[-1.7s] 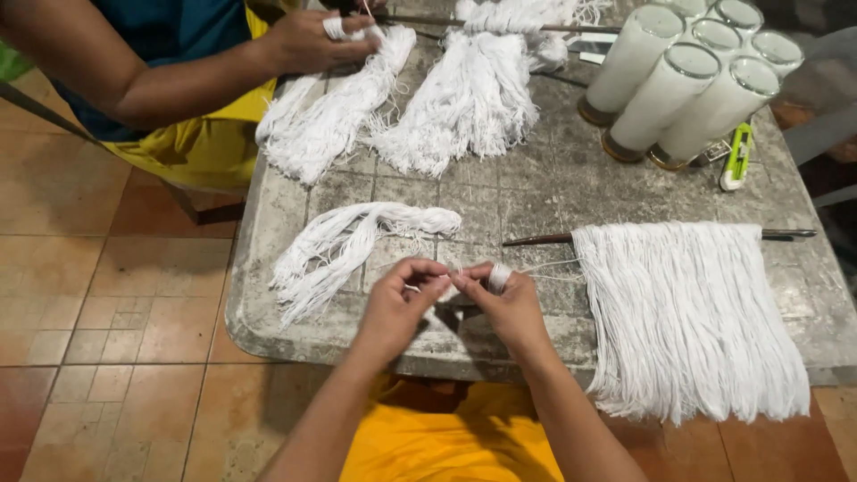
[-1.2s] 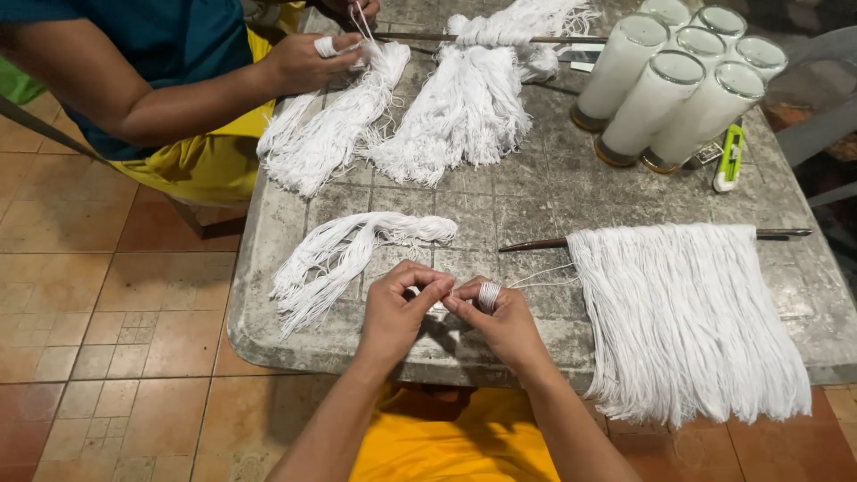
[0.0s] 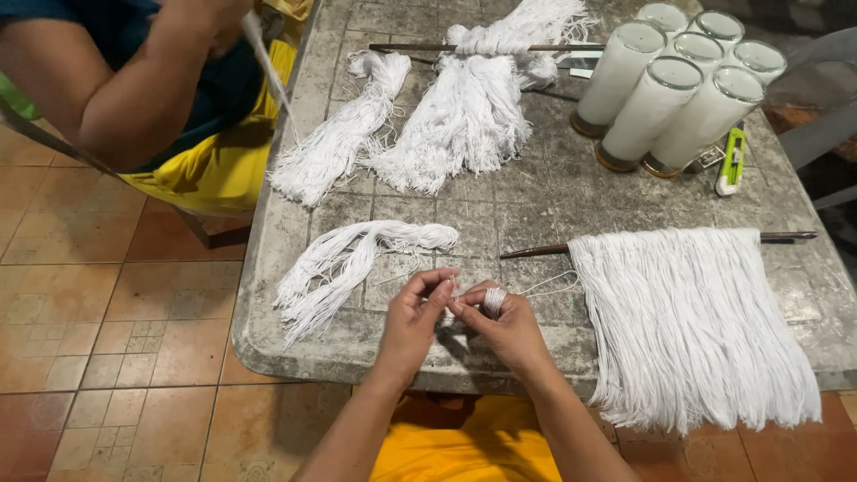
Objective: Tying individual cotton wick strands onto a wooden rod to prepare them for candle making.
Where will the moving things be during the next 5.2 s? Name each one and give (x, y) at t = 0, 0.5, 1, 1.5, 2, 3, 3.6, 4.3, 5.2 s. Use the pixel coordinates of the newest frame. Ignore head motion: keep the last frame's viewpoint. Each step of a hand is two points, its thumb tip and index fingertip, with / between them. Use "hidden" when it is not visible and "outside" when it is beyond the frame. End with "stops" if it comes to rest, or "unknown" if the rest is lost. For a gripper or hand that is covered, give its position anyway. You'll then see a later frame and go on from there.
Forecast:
small bunch of looped white wicks: (494, 303) (597, 345) (549, 324) (518, 283) (514, 342) (525, 332) (513, 330) (530, 329) (525, 345)
single white wick strand: (453, 297) (502, 268) (512, 274) (465, 290) (484, 312) (508, 317) (496, 298) (486, 323) (511, 299)
left hand: (448, 281)/(455, 269) (394, 291)/(406, 293) (506, 291)/(514, 279) (454, 296)/(457, 295) (489, 321)/(497, 305) (512, 326)/(502, 320) (486, 312)/(488, 313) (502, 318)/(516, 299) (512, 304)/(506, 304)
right hand: (447, 316)/(448, 312) (602, 253)/(611, 253) (519, 260)/(527, 256) (502, 291)/(507, 271) (475, 313)/(470, 302) (519, 295)/(520, 290) (507, 301)/(506, 291) (487, 323)/(478, 311) (512, 306)/(514, 302)

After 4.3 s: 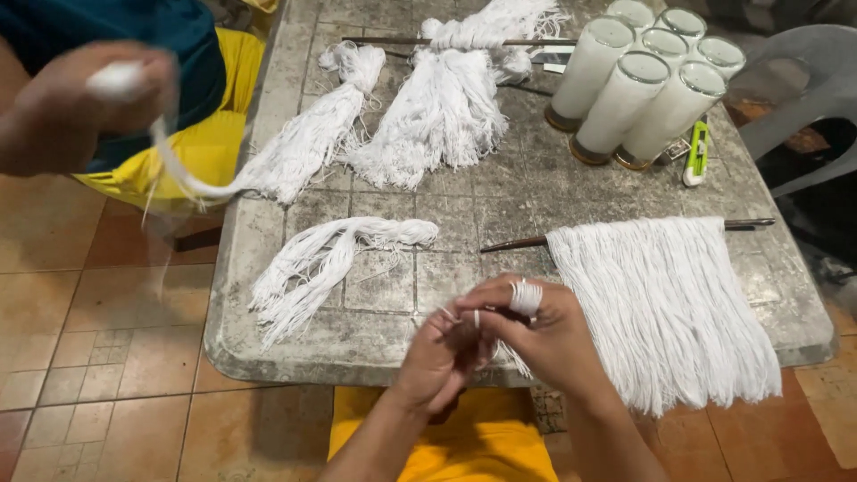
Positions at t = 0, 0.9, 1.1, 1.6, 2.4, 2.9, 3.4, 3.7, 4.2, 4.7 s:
small bunch of looped white wicks: (516, 321) (510, 337) (498, 331) (485, 327) (485, 328) (489, 324) (493, 318) (504, 312) (502, 307) (533, 272)
single white wick strand: (471, 317) (495, 292) (488, 291) (484, 300) (468, 294) (477, 293) hidden hidden hidden hidden
left hand: (486, 311)/(500, 292) (496, 297)/(490, 298) (484, 289)/(482, 294) (487, 297)/(482, 298) (445, 271)/(449, 280) (474, 293)/(470, 292) (480, 301)/(471, 298) (484, 313)/(475, 308) (502, 316)/(471, 291) (402, 229)/(402, 246)
right hand: (473, 317)/(463, 305) (496, 299)/(498, 295) (489, 304)/(491, 306) (494, 292)/(481, 306) (489, 296)/(484, 305) (475, 294)/(475, 293) (521, 273)/(482, 273) (535, 273)/(488, 250) (529, 270)/(492, 253) (606, 219)/(586, 216)

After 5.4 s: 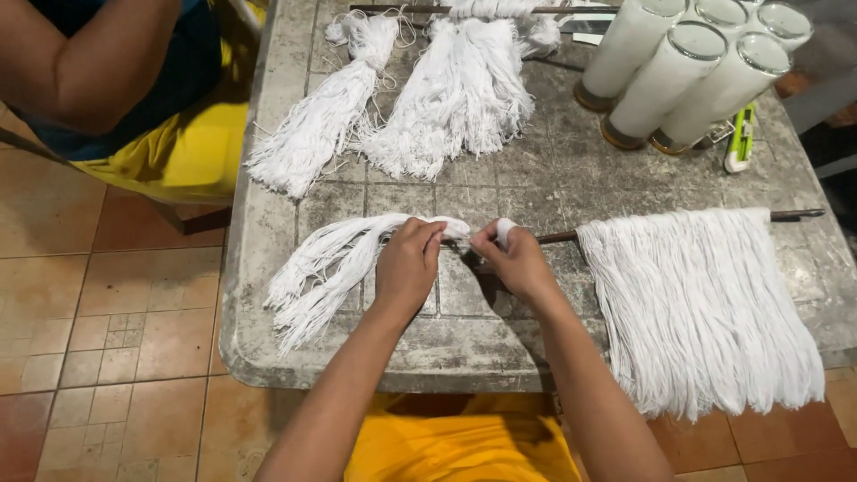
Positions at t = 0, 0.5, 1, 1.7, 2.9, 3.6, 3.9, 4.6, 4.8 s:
small bunch of looped white wicks: (505, 234) (566, 436) (607, 353) (556, 300) (536, 289) (542, 284) (551, 278) (579, 346) (577, 347)
single white wick strand: (462, 241) (537, 372) (526, 288) (488, 298) (495, 294) (504, 299) (505, 309) (489, 295) (488, 295)
left hand: (438, 237)/(445, 230) (455, 237)/(461, 220) (452, 287)/(475, 280) (476, 308)/(485, 307) (503, 306)/(496, 327) (500, 308)/(494, 325) (494, 312)/(494, 323) (488, 292)/(480, 301) (490, 287)/(482, 292)
right hand: (475, 248)/(476, 250) (581, 369)/(573, 379) (598, 269)/(606, 271) (494, 297)/(495, 297) (497, 282)/(489, 285) (508, 277)/(501, 280) (513, 265)/(510, 271) (483, 315)/(485, 316) (476, 322)/(480, 322)

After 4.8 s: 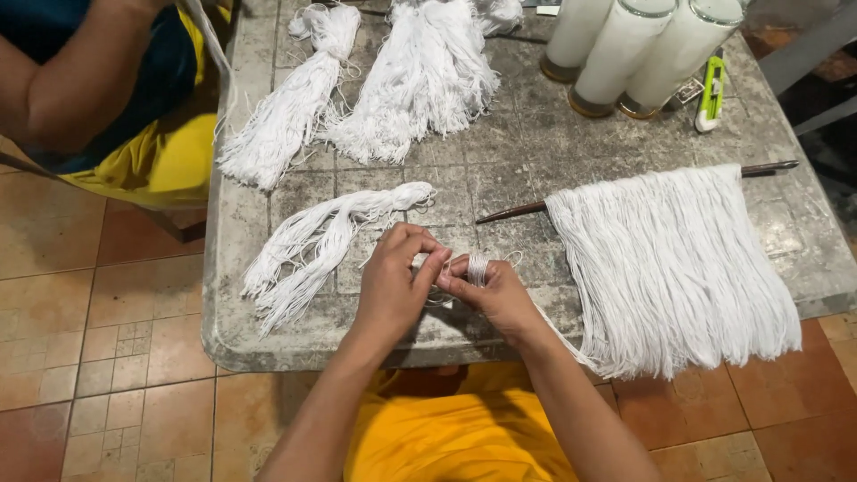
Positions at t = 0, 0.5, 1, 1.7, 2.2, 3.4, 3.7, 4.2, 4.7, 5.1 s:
small bunch of looped white wicks: (536, 308) (537, 283) (493, 257) (474, 329) (473, 321) (478, 314) (477, 314) (477, 314) (478, 315) (486, 316)
single white wick strand: (446, 264) (469, 282) (447, 275) (421, 297) (419, 317) (474, 262) (464, 263) (464, 263) (453, 259) (461, 261)
left hand: (445, 255)/(440, 261) (429, 287)/(444, 301) (435, 270)/(435, 272) (454, 273)/(449, 275) (461, 270)/(458, 264) (473, 255)/(469, 256) (452, 249)/(457, 256) (461, 259)/(458, 262) (436, 250)/(440, 255) (442, 256)/(441, 264)
right hand: (437, 291)/(442, 292) (509, 223)/(517, 230) (458, 290)/(458, 259) (468, 284)/(467, 282) (461, 270)/(467, 262) (485, 249)/(480, 261) (478, 252)/(478, 269) (474, 255)/(472, 272) (472, 277)/(469, 276) (477, 269)/(475, 261)

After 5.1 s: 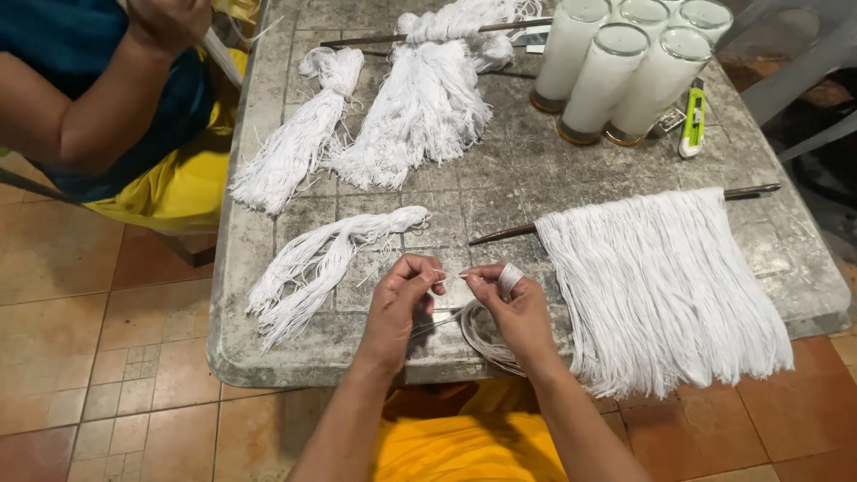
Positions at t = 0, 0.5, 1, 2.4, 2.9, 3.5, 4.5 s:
single white wick strand: (450, 277) (446, 284) (452, 274) (459, 287) (466, 278) (474, 288) (461, 291)
left hand: (431, 272)/(431, 281) (448, 285)/(442, 283) (450, 274)/(446, 247) (456, 287)/(458, 284) (462, 295)/(458, 282) (469, 295)/(464, 287) (450, 298)/(448, 287)
right hand: (465, 285)/(463, 278) (446, 300)/(445, 287) (463, 293)/(463, 286) (458, 295)/(460, 291) (472, 288)/(472, 289) (491, 279)/(480, 286) (477, 279)/(468, 257)

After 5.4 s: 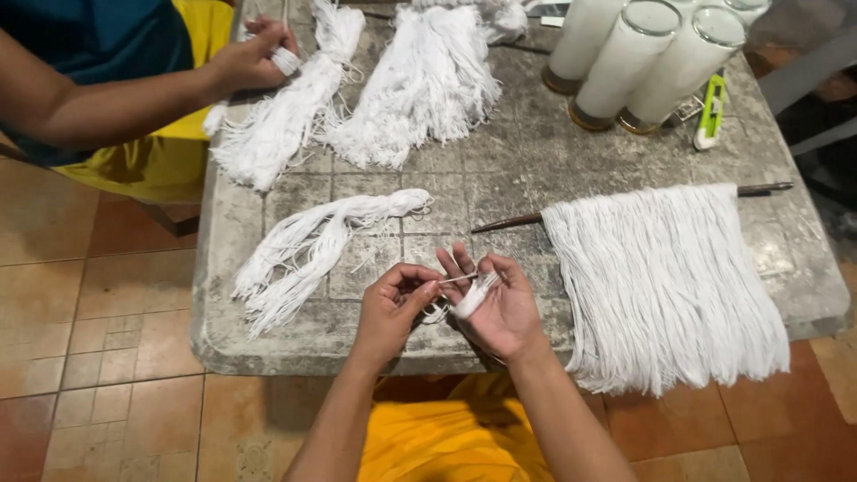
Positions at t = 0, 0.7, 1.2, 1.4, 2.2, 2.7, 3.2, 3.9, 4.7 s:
small bunch of looped white wicks: (470, 300) (506, 278) (468, 220) (515, 312) (571, 337) (462, 261) (492, 280) (494, 277) (477, 294)
single white wick strand: hidden hidden (422, 222) (435, 254) (475, 275) (429, 273) (455, 284) (460, 284) (449, 287)
left hand: (435, 284)/(435, 275) (403, 206)/(399, 206) (396, 208)/(401, 201) (402, 214)/(408, 206) (413, 265)/(430, 257) (417, 264)/(425, 249) (453, 272)/(459, 269) (451, 297)/(451, 298) (445, 303)/(451, 298)
right hand: (492, 255)/(490, 272) (494, 206)/(475, 212) (428, 236)/(435, 236) (481, 293)/(480, 290) (530, 268)/(534, 258) (436, 297)/(437, 291) (459, 302)/(458, 300) (453, 284)/(454, 281) (453, 298)/(449, 295)

